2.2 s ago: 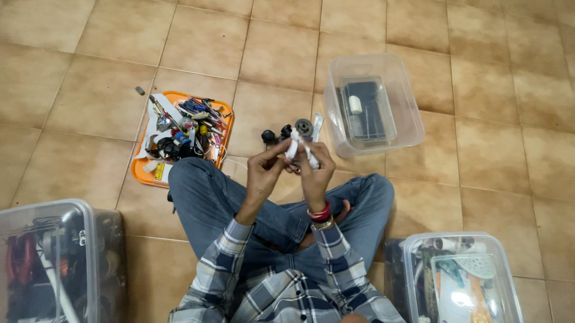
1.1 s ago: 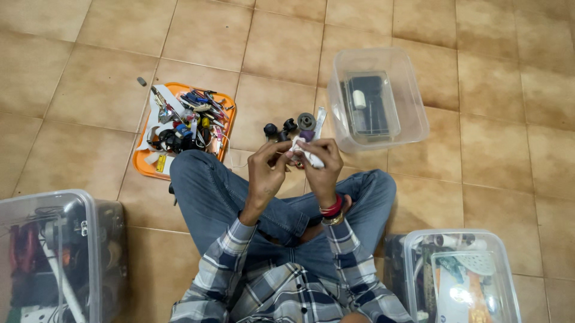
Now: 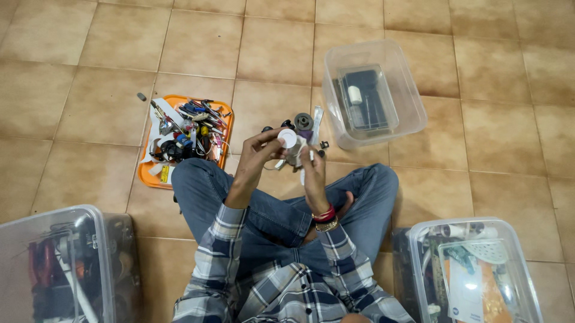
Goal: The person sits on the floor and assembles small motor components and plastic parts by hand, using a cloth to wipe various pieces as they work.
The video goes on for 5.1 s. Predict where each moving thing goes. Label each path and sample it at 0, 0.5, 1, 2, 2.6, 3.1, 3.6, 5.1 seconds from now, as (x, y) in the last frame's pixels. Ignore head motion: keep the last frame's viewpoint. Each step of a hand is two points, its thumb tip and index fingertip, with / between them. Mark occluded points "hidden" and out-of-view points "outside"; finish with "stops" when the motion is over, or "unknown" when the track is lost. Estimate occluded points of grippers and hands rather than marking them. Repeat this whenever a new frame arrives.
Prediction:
white wiping cloth: (300, 156) (299, 161) (305, 146) (304, 159) (321, 154) (313, 156) (301, 150) (307, 167)
white round charger with cable: (287, 138) (284, 140) (283, 140) (286, 149) (281, 149) (280, 150) (281, 150) (118, 86)
left hand: (279, 141)/(285, 131) (274, 134)/(281, 138) (269, 136)/(278, 140) (287, 155)/(287, 136) (265, 149)/(284, 136) (263, 150)/(283, 139) (270, 148)/(282, 137) (109, 83)/(119, 79)
right hand: (306, 148)/(295, 145) (294, 151)/(286, 148) (318, 140)/(308, 130) (295, 154)/(296, 143) (322, 148)/(322, 142) (313, 152)/(315, 145) (292, 146)/(295, 138) (306, 166)/(306, 161)

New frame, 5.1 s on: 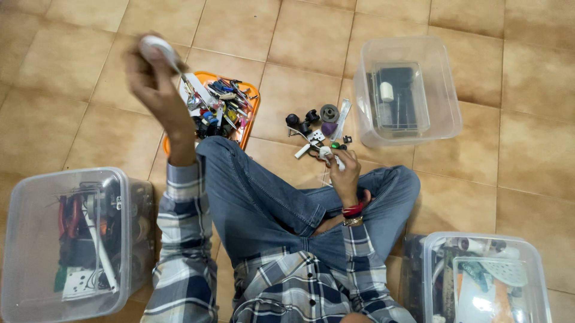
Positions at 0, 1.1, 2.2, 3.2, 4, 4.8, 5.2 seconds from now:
white wiping cloth: (331, 156) (351, 153) (353, 147) (333, 147) (351, 154) (327, 157) (327, 160)
white round charger with cable: (156, 48) (236, 93) (277, 127) (306, 171) (281, 145) (297, 147) (301, 149)
left hand: (149, 44)/(158, 41) (246, 92)/(252, 87) (294, 119)/(299, 122) (316, 165)/(318, 160) (293, 150)/(292, 127) (301, 160)/(304, 133) (301, 157)/(306, 135)
right hand: (329, 155)/(330, 150) (350, 153)/(349, 147) (356, 150)/(356, 142) (339, 144)/(335, 138) (349, 150)/(352, 147) (323, 149)/(328, 142) (318, 152)/(322, 144)

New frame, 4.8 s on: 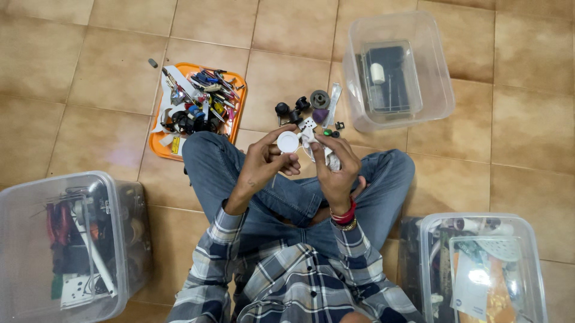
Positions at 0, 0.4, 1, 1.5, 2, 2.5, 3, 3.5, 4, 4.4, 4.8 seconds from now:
white wiping cloth: (320, 151) (319, 155) (318, 155) (313, 160) (344, 150) (346, 150) (341, 157) (336, 150) (337, 149) (338, 148) (326, 145)
white round charger with cable: (287, 142) (293, 145) (294, 148) (301, 142) (284, 114) (319, 148) (325, 164) stops
clear pen with red end: hidden hidden hidden hidden hidden hidden hidden hidden hidden (242, 69) (281, 120)
left hand: (293, 155)/(294, 126) (292, 152)/(297, 128) (299, 145)/(303, 141) (291, 144)/(303, 153) (271, 120)/(285, 121) (314, 149)/(313, 146) (285, 129)/(290, 124) (233, 91)/(236, 85) (236, 92)/(236, 91) (244, 80)/(244, 77) (273, 115)/(269, 108)
right hand: (314, 143)/(319, 136) (309, 147)/(313, 138) (309, 148)/(312, 140) (302, 154)/(300, 143) (332, 140)/(335, 135) (339, 143)/(342, 140) (341, 145)/(339, 146) (332, 147)/(332, 144) (333, 145)/(333, 144) (335, 142)/(333, 142) (327, 142)/(326, 134)

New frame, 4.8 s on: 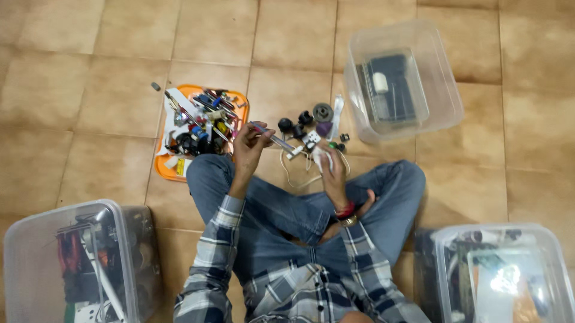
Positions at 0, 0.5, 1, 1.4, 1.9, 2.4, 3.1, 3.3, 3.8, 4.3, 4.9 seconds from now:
white wiping cloth: (323, 159) (308, 163) (311, 166) (307, 174) (299, 167) (306, 170) (341, 157) (334, 159) (333, 160) (330, 157) (317, 154)
clear pen with red end: (274, 139) (298, 160) (300, 164) (276, 154) (297, 155) (308, 162) (294, 172) (297, 171) stops
dark grey pen: hidden hidden hidden hidden hidden hidden hidden hidden hidden (238, 101) (276, 132)
left hand: (267, 132)/(263, 124) (291, 152)/(291, 148) (293, 158)/(295, 153) (265, 145)/(263, 141) (285, 167)/(284, 160) (294, 174)/(294, 166) (276, 166)/(279, 162) (287, 158)/(289, 158) (245, 110)/(247, 108) (241, 111)/(240, 113) (257, 132)/(254, 127)
right hand: (324, 156)/(322, 147) (303, 160)/(304, 151) (310, 166)/(305, 154) (306, 174)/(306, 171) (296, 162)/(289, 164) (304, 163)/(300, 160) (340, 153)/(341, 147) (330, 159)/(333, 150) (329, 158)/(329, 151) (325, 156)/(325, 150) (310, 155)/(315, 147)

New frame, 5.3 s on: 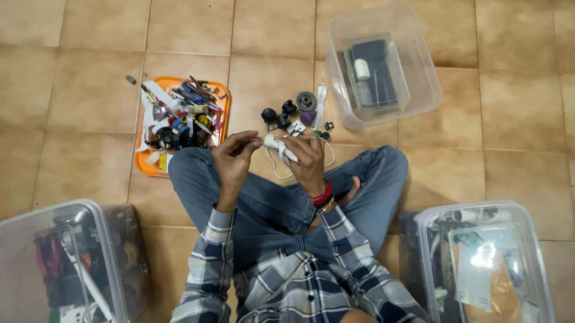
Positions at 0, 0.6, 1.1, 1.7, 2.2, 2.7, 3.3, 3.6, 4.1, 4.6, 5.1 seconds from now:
white wiping cloth: (281, 148) (301, 140) (276, 138) (305, 140) (318, 153) (311, 149) (314, 152) (331, 153) (299, 140) (289, 149) (284, 152)
dark grey pen: (266, 142) (269, 140) (272, 149) (279, 156) (285, 169) stops
small beige switch: hidden hidden hidden hidden hidden hidden hidden (209, 98) (288, 128) (283, 127) (279, 125)
left hand: (256, 140)/(254, 133) (252, 139)/(249, 131) (267, 147)/(267, 140) (275, 145)/(276, 137) (266, 133)/(265, 125) (212, 107)/(211, 106) (202, 106)/(202, 107) (213, 99)/(207, 94) (289, 136)/(290, 126) (285, 149)/(283, 136) (277, 135)/(276, 128)
right hand: (280, 154)/(281, 137) (310, 151)/(307, 140) (270, 161)/(278, 140) (318, 149)/(318, 140) (315, 149)/(313, 146) (316, 146)/(311, 146) (322, 148)/(323, 138) (331, 145)/(329, 145) (301, 147)/(297, 127) (287, 164)/(283, 139) (280, 160)/(276, 138)

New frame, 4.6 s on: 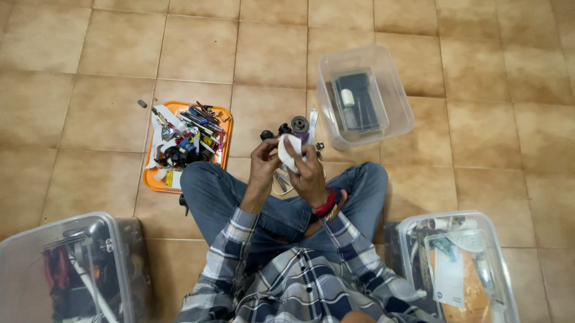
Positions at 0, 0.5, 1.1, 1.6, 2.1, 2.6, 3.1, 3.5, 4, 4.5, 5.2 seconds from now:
white wiping cloth: (289, 151) (285, 154) (298, 136) (294, 156) (305, 162) (439, 202) hidden hidden hidden (292, 135) (281, 130)
small beige switch: (282, 136) (278, 134) (285, 136) (279, 132) (274, 146) (275, 137) stops
left hand: (284, 154)/(282, 143) (277, 141)/(276, 136) (291, 138)/(292, 129) (280, 136)/(279, 130) (278, 146)/(274, 144) (286, 148)/(288, 124) (276, 147)/(283, 129) (283, 123)/(292, 106) (238, 150)/(238, 143) (196, 98)/(195, 92) (211, 99)/(213, 97)
right hand: (287, 165)/(285, 141) (281, 162)/(278, 141) (295, 148)/(294, 124) (293, 159)/(289, 146) (303, 158)/(301, 150) (413, 163)/(398, 153) (523, 161)/(509, 147) (556, 143)/(539, 130) (419, 151)/(413, 145) (300, 116)/(291, 121) (283, 128)/(283, 124)

